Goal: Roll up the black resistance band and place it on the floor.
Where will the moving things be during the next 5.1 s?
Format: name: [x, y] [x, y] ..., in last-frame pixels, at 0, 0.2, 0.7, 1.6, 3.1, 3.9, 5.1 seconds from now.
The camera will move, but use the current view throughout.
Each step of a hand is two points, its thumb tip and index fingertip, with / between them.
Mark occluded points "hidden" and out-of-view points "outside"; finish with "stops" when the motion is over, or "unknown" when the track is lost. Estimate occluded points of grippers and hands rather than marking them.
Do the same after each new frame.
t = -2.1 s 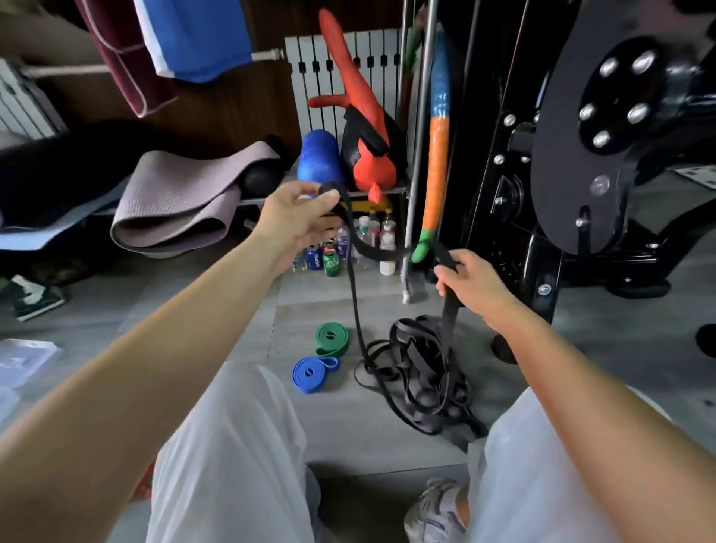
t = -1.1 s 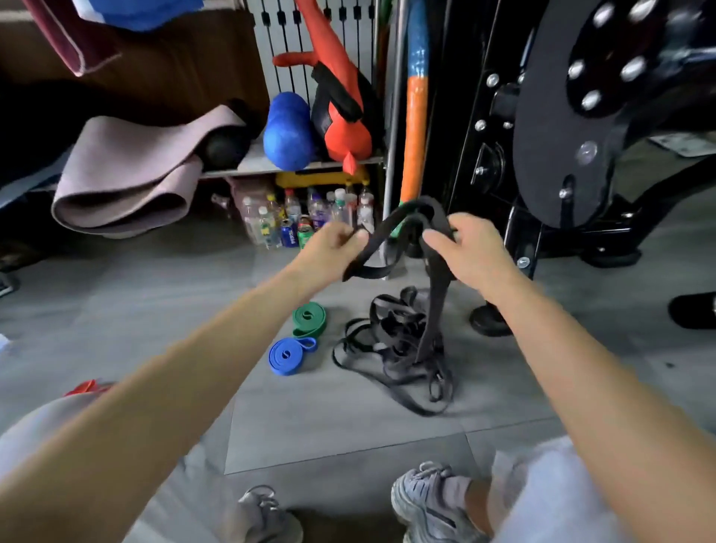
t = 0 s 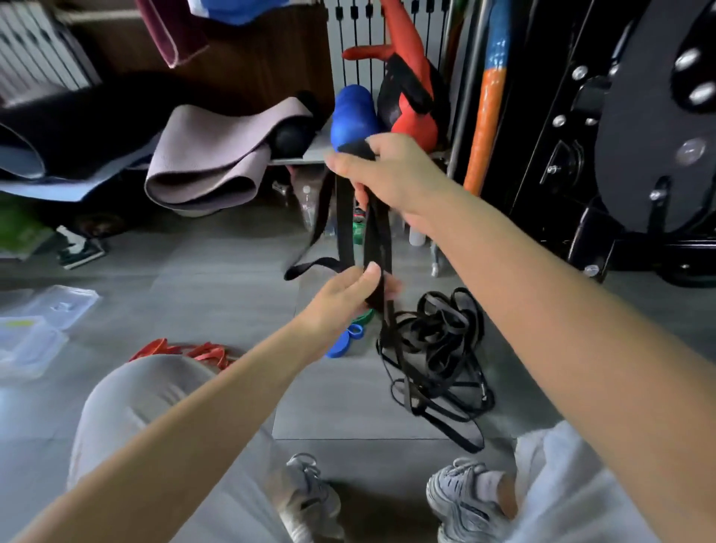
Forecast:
black resistance band: [360, 224] [341, 252] [346, 390] [324, 352] [346, 391] [344, 324] [388, 279]
tangled bunch of black bands: [442, 341] [442, 341] [442, 341] [435, 335] [504, 217] [480, 301] [436, 360]
left hand: [384, 271]/[400, 287] [388, 287]/[354, 284] [333, 344]/[332, 355] [300, 326]/[305, 319] [339, 378]/[344, 383] [321, 265]/[321, 274] [370, 310]/[369, 299]
right hand: [324, 157]/[347, 176] [294, 186]/[309, 200] [409, 335]/[414, 346] [426, 427]/[430, 425] [529, 100]/[533, 86] [517, 208]/[531, 192] [357, 245]/[365, 246]

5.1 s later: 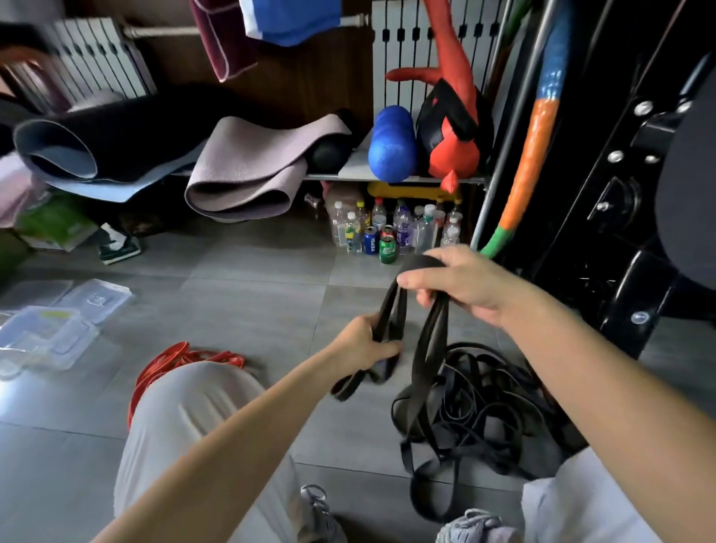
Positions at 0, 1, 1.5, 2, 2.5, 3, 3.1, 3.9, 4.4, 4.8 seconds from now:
black resistance band: [423, 319] [401, 330] [396, 312] [395, 288] [396, 287] [405, 303] [400, 298] [402, 296] [401, 291] [398, 287]
left hand: [399, 347]/[399, 333] [386, 347]/[393, 334] [392, 327]/[398, 306] [383, 290]/[384, 276] [384, 294]/[383, 269] [390, 299]/[387, 299] [384, 291]/[383, 286] [399, 308]/[402, 289] [391, 299]/[392, 276] [387, 297]/[389, 279]
right hand: [395, 284]/[404, 286] [400, 348]/[402, 338] [394, 336]/[398, 302] [406, 315]/[405, 298] [400, 310]/[399, 288] [406, 316]/[400, 300] [402, 317]/[399, 294] [400, 312]/[402, 287] [397, 303]/[391, 285] [397, 305]/[398, 283]

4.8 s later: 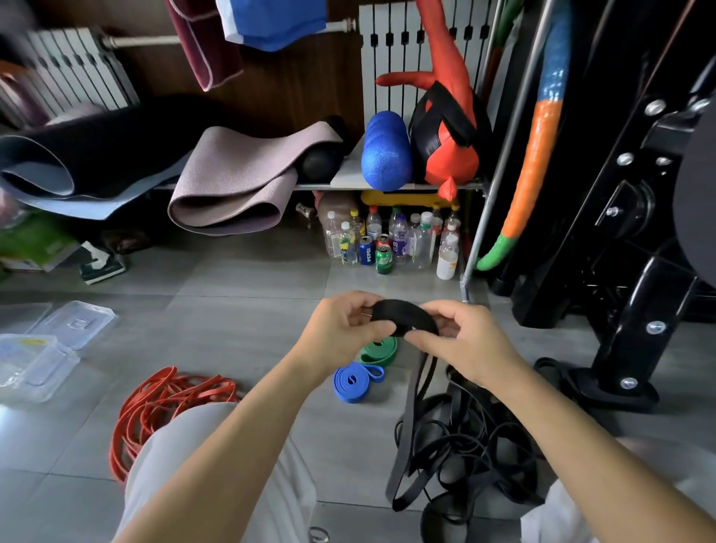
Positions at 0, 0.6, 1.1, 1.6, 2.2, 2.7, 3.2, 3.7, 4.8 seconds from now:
black resistance band: [403, 317] [403, 338] [409, 302] [408, 306] [398, 304] [376, 273] [382, 293] [390, 293] [393, 289]
left hand: [390, 328]/[393, 308] [396, 346]/[397, 327] [400, 311]/[405, 292] [396, 312]/[401, 296] [402, 312]/[403, 281] [366, 279]/[373, 264] [374, 298]/[379, 267] [384, 305]/[384, 255] [381, 298]/[395, 254]
right hand: [403, 337]/[404, 313] [399, 347]/[394, 328] [408, 330]/[413, 299] [406, 329]/[408, 296] [399, 312]/[392, 290] [385, 295]/[386, 265] [389, 307]/[390, 280] [396, 306]/[388, 281] [397, 305]/[403, 278]

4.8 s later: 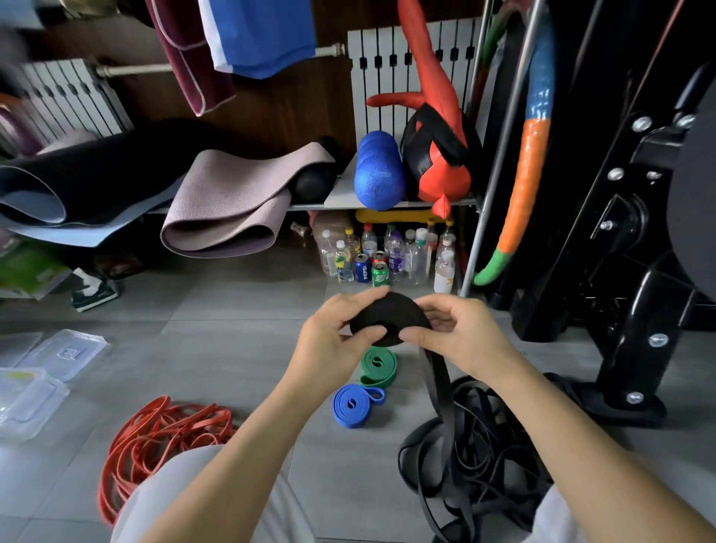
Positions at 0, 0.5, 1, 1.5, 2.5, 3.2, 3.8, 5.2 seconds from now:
black resistance band: [390, 319] [386, 325] [370, 290] [357, 292] [374, 349] [373, 367] [372, 372] [308, 348]
left hand: [379, 328]/[391, 284] [383, 333]/[376, 295] [358, 285]/[365, 258] [345, 271]/[356, 252] [357, 353]/[358, 316] [358, 375]/[349, 335] [358, 374]/[368, 325] [286, 357]/[315, 314]
right hand: [395, 335]/[400, 308] [394, 339]/[395, 314] [390, 311]/[394, 275] [378, 299]/[372, 268] [394, 361]/[388, 326] [385, 376]/[389, 344] [397, 404]/[400, 367] [465, 415]/[463, 412]

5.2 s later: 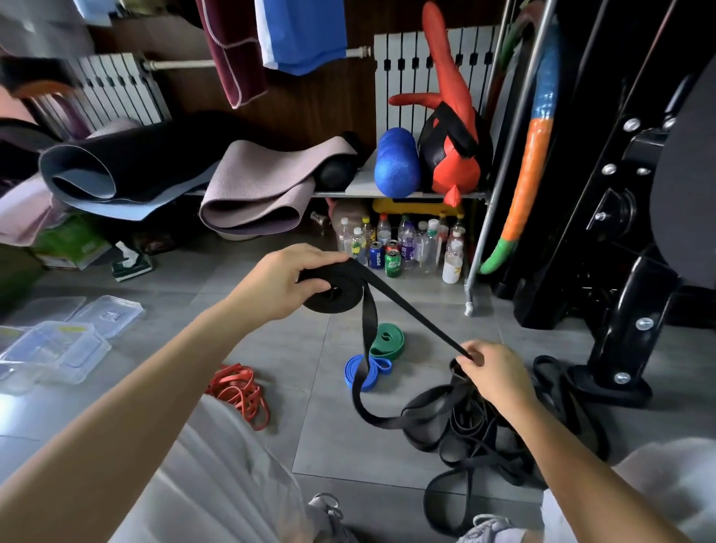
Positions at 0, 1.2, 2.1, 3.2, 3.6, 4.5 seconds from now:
black resistance band: [336, 287] [357, 291] [386, 297] [404, 317] [401, 281] [413, 287]
left hand: [322, 284]/[346, 252] [344, 288]/[367, 258] [374, 296]/[387, 252] [395, 315]/[429, 275] [382, 280]/[394, 237] [394, 285]/[416, 240]
right hand: [459, 355]/[458, 354] [454, 362]/[461, 348] [408, 312]/[411, 286] [409, 320]/[410, 298] [423, 304]/[425, 276] [434, 303]/[438, 277]

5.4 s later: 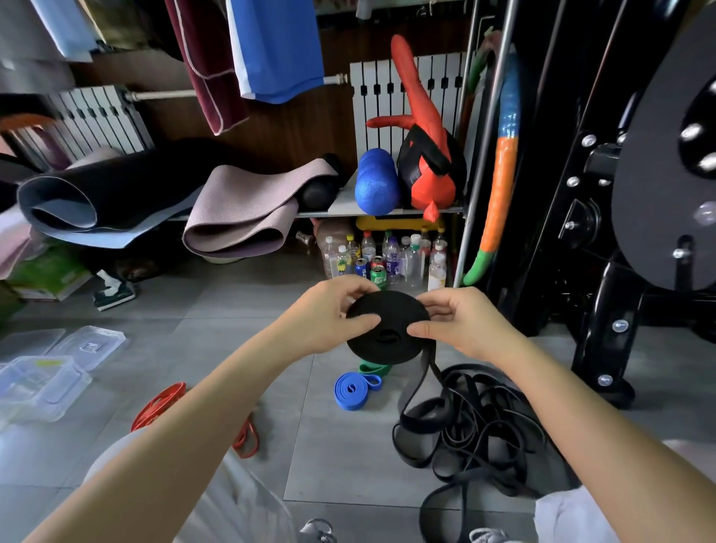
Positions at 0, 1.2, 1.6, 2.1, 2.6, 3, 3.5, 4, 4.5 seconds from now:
black resistance band: [387, 327] [380, 326] [366, 300] [361, 285] [346, 270] [324, 310] [323, 412] stops
left hand: [379, 317]/[386, 290] [369, 322]/[391, 279] [352, 300]/[354, 251] [343, 284]/[336, 238] [330, 268]/[321, 231] [312, 306]/[306, 288] [316, 414]/[308, 405] [317, 421]/[309, 412] [326, 426]/[298, 414]
right hand: [408, 333]/[401, 305] [399, 319]/[403, 291] [404, 309]/[412, 292] [397, 296]/[392, 282] [380, 275]/[382, 270] [348, 329]/[348, 305] [344, 423]/[341, 408] [347, 424]/[343, 413] [404, 425]/[411, 425]

